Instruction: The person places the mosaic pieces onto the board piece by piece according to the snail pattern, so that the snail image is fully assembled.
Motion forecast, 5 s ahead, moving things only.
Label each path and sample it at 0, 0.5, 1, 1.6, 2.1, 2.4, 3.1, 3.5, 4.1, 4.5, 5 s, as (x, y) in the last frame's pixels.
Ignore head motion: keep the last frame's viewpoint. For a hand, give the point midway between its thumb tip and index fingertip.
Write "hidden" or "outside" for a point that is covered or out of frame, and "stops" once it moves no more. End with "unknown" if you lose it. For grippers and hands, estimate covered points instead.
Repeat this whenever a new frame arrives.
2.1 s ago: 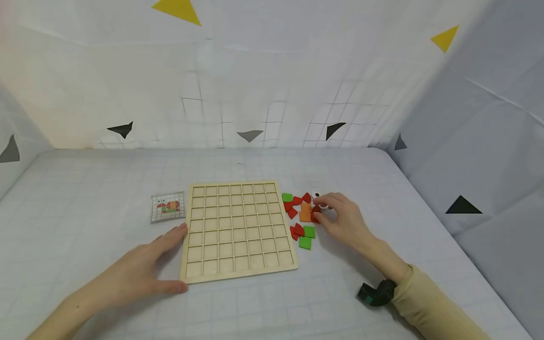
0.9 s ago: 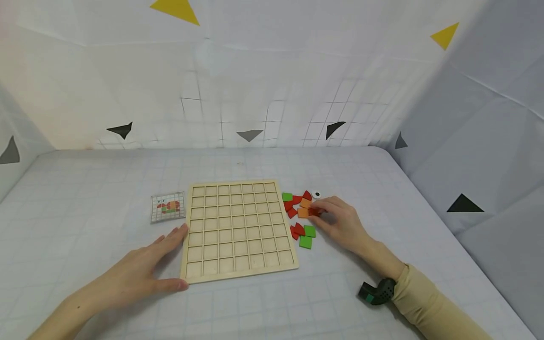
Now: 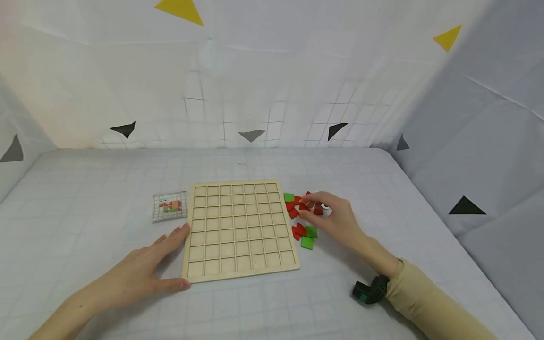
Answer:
red quarter-circle tile: (303, 207) (287, 204) (270, 204) (265, 205) stops
right hand: (307, 210) (291, 205) (273, 206) (267, 207) (268, 208) (268, 208) (269, 207) (285, 202) (316, 194) stops

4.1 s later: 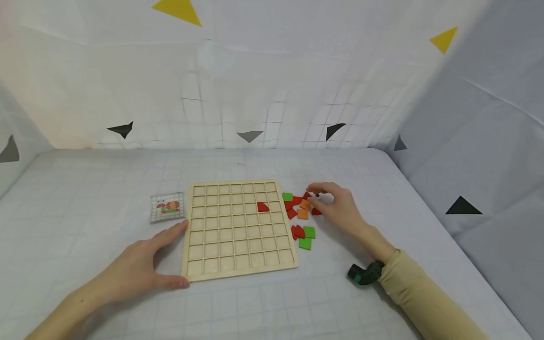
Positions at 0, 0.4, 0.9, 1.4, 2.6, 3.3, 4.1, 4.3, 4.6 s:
red quarter-circle tile: (307, 195) (307, 195) (308, 197) (307, 198) (304, 197) (285, 204) (265, 214) stops
right hand: (314, 194) (317, 195) (314, 198) (314, 199) (312, 197) (293, 205) (271, 215) stops

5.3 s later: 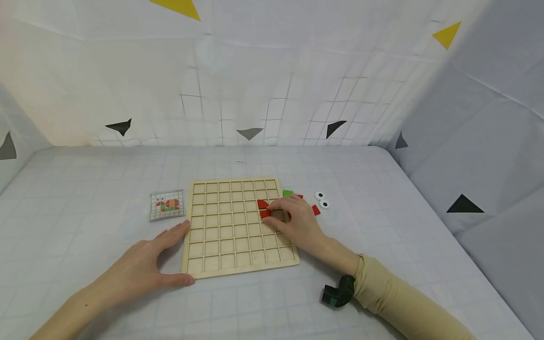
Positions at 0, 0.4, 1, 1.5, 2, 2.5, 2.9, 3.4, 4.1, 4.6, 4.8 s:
orange square tile: (303, 205) (303, 205) (303, 205) (303, 205) (303, 205) (302, 205) (302, 205) (303, 202) (298, 198) (283, 200) (274, 200)
right hand: (271, 216) (272, 216) (274, 214) (278, 210) (307, 198) (310, 204) (309, 204) (311, 202) (306, 199) (291, 200) (283, 201)

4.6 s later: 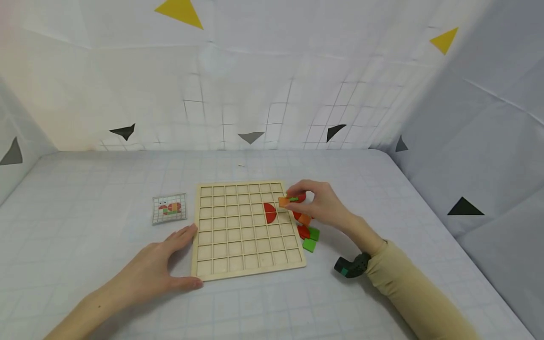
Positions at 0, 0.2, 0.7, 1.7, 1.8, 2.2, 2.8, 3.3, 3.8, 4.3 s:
orange square tile: (284, 202) (276, 202) (263, 206) stops
right hand: (292, 203) (284, 203) (270, 205) (266, 207) (266, 207) (266, 207) (267, 207) (302, 200) (313, 217) (314, 219)

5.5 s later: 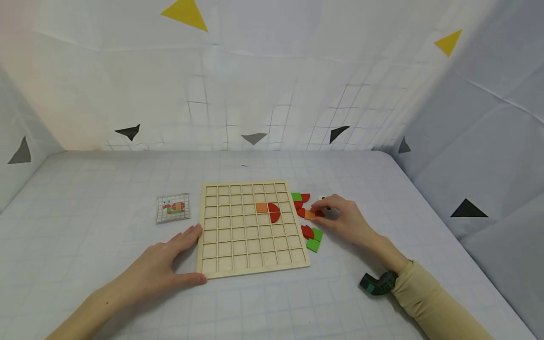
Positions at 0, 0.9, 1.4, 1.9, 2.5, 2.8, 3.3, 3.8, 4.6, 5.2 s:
orange square tile: (310, 214) (299, 211) (282, 212) (269, 215) (263, 218) stops
right hand: (318, 216) (307, 212) (289, 213) (277, 214) (271, 218) (271, 218) (271, 219) (274, 216) (324, 211) (326, 213)

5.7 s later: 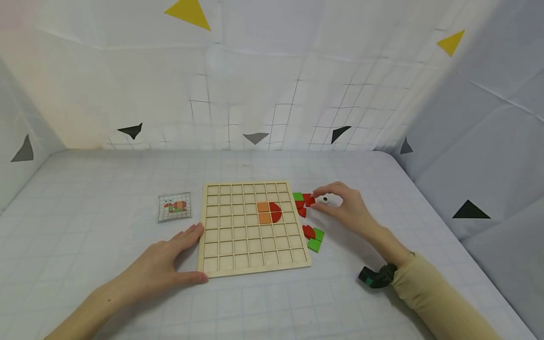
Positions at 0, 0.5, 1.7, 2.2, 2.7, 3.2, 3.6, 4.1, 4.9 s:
red quarter-circle tile: (309, 202) (283, 200) (253, 206) stops
right hand: (319, 202) (291, 200) (258, 205) (257, 206) (257, 206) (275, 200) (306, 192) (315, 192) (315, 194)

